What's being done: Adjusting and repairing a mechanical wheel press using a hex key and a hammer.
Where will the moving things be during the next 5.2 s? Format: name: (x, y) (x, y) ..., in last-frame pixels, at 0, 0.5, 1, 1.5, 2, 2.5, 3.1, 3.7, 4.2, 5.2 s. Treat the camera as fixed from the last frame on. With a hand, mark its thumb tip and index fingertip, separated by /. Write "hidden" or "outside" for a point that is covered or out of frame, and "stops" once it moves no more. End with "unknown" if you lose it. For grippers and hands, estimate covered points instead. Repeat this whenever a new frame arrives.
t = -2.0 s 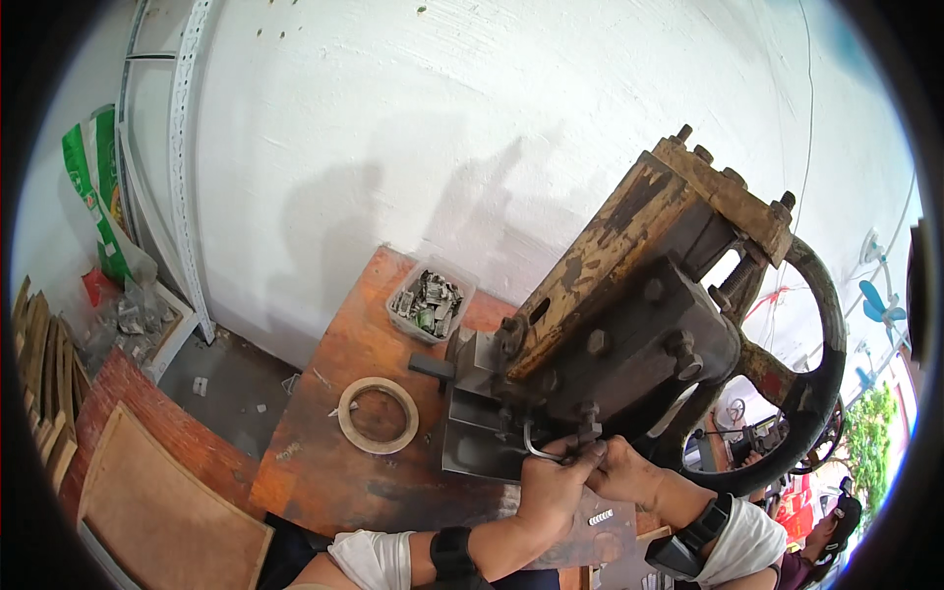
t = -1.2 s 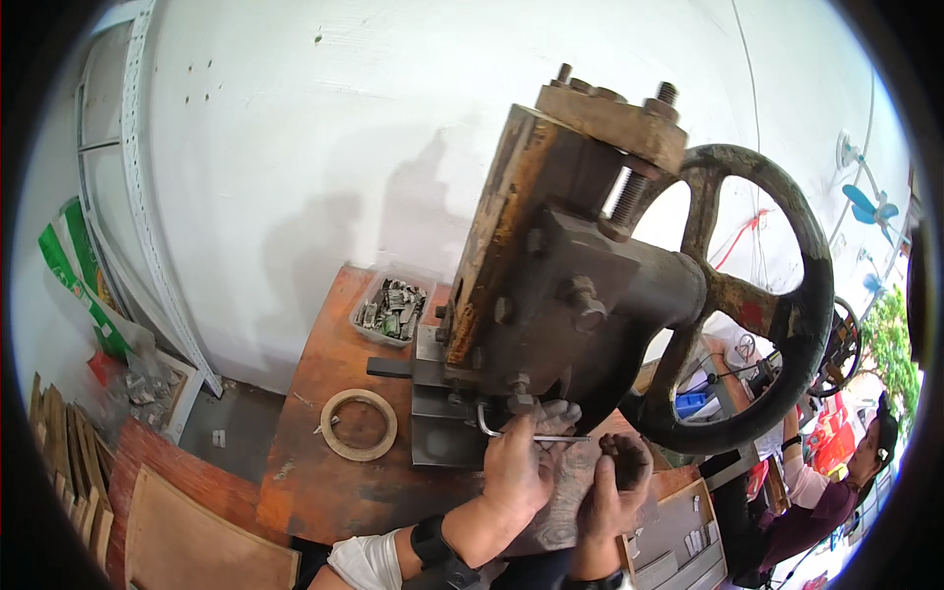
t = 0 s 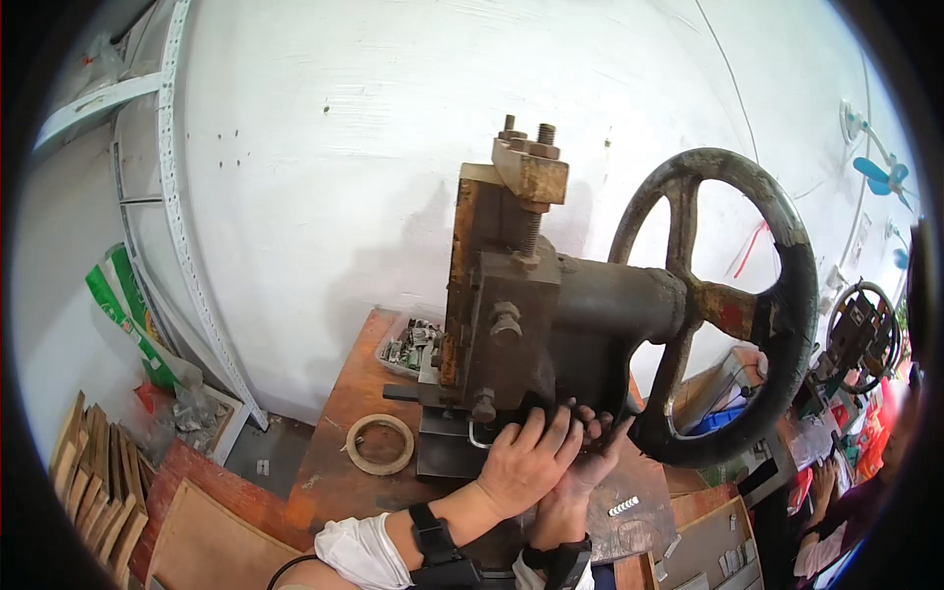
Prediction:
silver L-shaped hex key: (487, 447) (483, 445) (563, 448) (528, 450) (553, 450) (557, 454) (551, 434) (518, 436) (495, 422) (528, 426)
left hand: (556, 450)/(564, 420) (557, 443)/(556, 427) (551, 435)/(557, 420) (533, 485)/(539, 468) (555, 470)/(534, 459) (586, 462)/(543, 464) (560, 468)/(545, 446) (492, 460)/(477, 449) (465, 453)/(453, 437) (471, 426)/(482, 427)
right hand: (636, 419)/(605, 424) (624, 407)/(600, 426) (636, 428)/(600, 410) (635, 415)/(609, 427) (652, 424)/(619, 435) (634, 413)/(614, 434) (647, 382)/(625, 403) (625, 363)/(616, 401) (604, 320)/(590, 357) (590, 377)/(586, 369)

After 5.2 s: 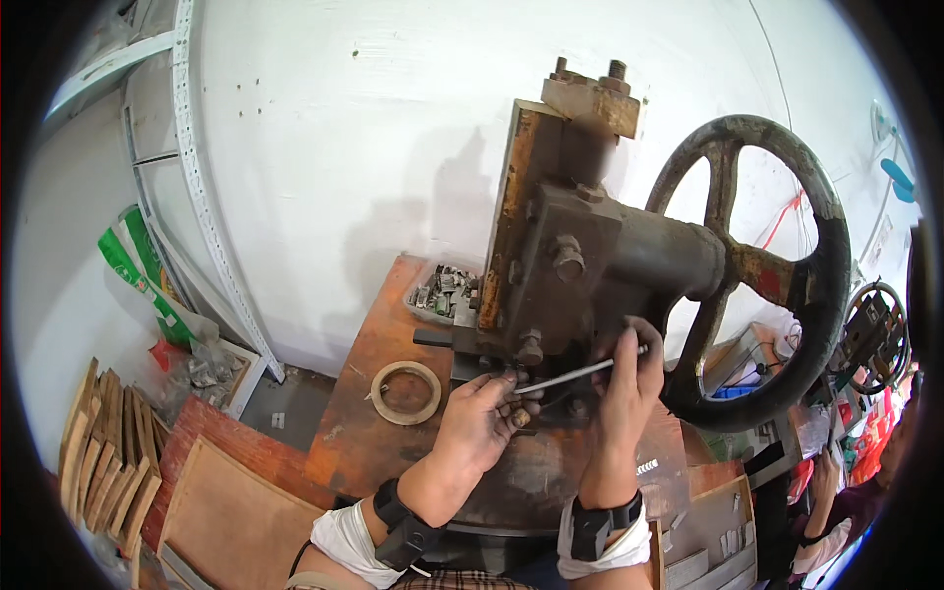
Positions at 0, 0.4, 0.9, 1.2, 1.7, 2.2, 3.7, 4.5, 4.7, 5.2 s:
silver L-shaped hex key: (566, 376) (574, 465) (554, 464) (565, 464) stops
wooden-handled hammer: hidden hidden hidden hidden hidden hidden (786, 503) (622, 532) (453, 532) (395, 503)
left hand: (506, 375)/(516, 377) (470, 433)/(476, 419) (398, 382)/(377, 347) (409, 350)/(404, 307) (403, 369)/(399, 326) (388, 440)/(380, 404) (369, 437)/(358, 403) (490, 555)/(499, 533) (468, 568)/(471, 526) (376, 475)/(404, 482)
right hand: (630, 330)/(625, 322) (629, 419)/(628, 409) (586, 474)/(599, 460) (595, 485)/(603, 475) (594, 487)/(601, 478) (594, 484)/(603, 476) (789, 509)/(811, 483) (613, 549)/(625, 518) (472, 556)/(471, 509) (478, 544)/(476, 525)

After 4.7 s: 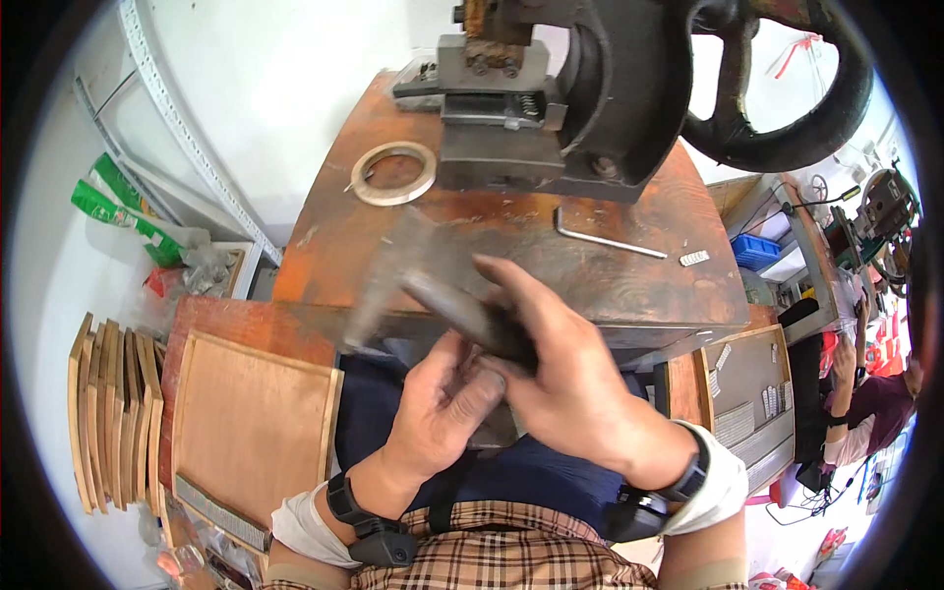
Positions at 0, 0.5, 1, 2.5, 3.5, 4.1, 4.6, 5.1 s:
wooden-handled hammer: (465, 314) (381, 290) (386, 186) (361, 203) (369, 200) (371, 207) (367, 208) (356, 229)
black spoked press handwheel: (764, 12) (764, 12) (764, 12) (764, 12) (767, 11) (760, 23) (757, 27) (750, 27)
left hand: (495, 378)/(492, 316) (349, 245)/(391, 257) (376, 93)/(399, 110) (372, 109)/(395, 139) (376, 116)/(399, 143) (379, 126)/(401, 152) (372, 130)/(395, 151) (360, 132)/(391, 155)
right hand: (499, 361)/(487, 263) (506, 344)/(498, 298) (638, 296)/(643, 277) unknown

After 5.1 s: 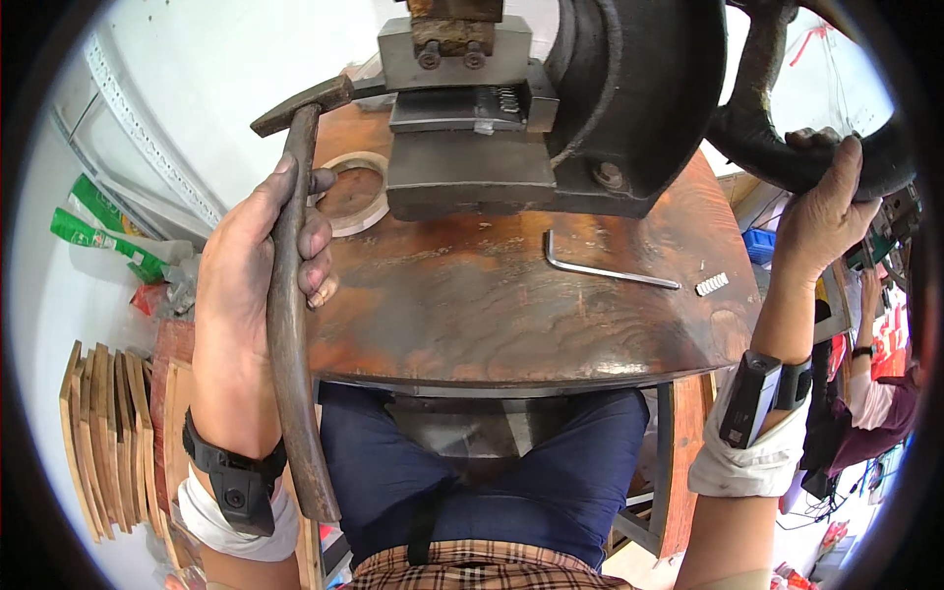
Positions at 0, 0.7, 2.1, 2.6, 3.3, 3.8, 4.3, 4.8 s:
wooden-handled hammer: (288, 288) (307, 395) (357, 333) stops
left hand: (279, 162)/(328, 183) (272, 323)/(322, 316) (341, 196)/(320, 180) (377, 92)/(377, 64) (312, 186)/(304, 136) (284, 383)/(288, 408) (303, 393)/(307, 412) (332, 376)/(325, 368)
right hand: (843, 139)/(844, 138) (843, 149)/(836, 141) (843, 148)/(834, 143) (844, 145)/(844, 140) (827, 146)/(843, 155) (833, 146)/(839, 147) (821, 143)/(838, 153) (819, 138)/(834, 148)

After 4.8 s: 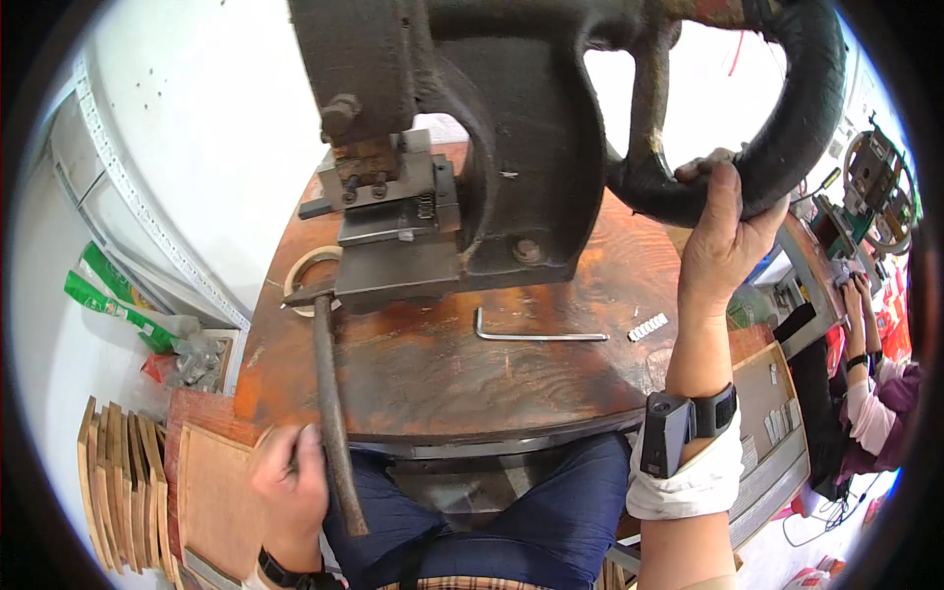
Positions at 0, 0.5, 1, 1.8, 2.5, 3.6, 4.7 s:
black spoked press handwheel: (690, 12) (672, 6) (691, 12) (693, 11) (698, 18) (709, 12) (698, 6)
left hand: (317, 429)/(312, 423) (491, 232)/(451, 207) (493, 221)/(450, 209) (484, 221)/(451, 199) (468, 220)/(436, 194) (334, 420)/(351, 442) (325, 414)/(351, 433)
right hand: (713, 162)/(741, 163) (682, 168)/(714, 161) (665, 157)/(713, 143) (665, 157)/(720, 141) (657, 157)/(708, 141) (720, 172)/(746, 163) (677, 164)/(722, 152)

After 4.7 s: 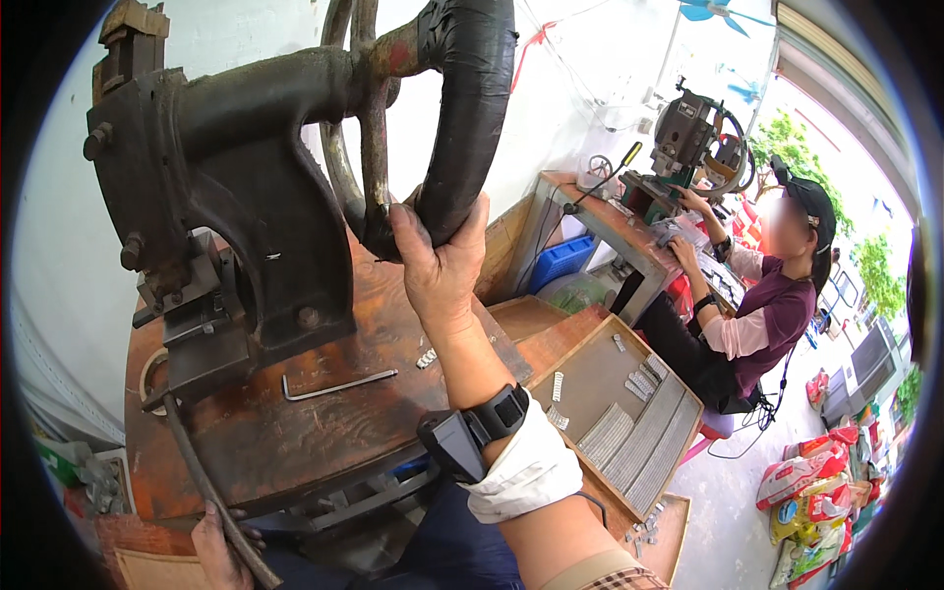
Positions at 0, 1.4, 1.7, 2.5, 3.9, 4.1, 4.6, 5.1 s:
left hand: (200, 500)/(229, 513) (194, 497)/(225, 513) (195, 497)/(228, 513) (192, 497)/(222, 511) (271, 337)/(239, 293) (270, 340)/(234, 294) (265, 328)/(237, 289) (171, 465)/(168, 452)
right hand: (389, 210)/(440, 182) (389, 211)/(442, 180) (388, 212)/(442, 180) (389, 211)/(444, 178) (427, 203)/(454, 188) (422, 203)/(453, 192) (415, 205)/(449, 193) (423, 201)/(452, 192)

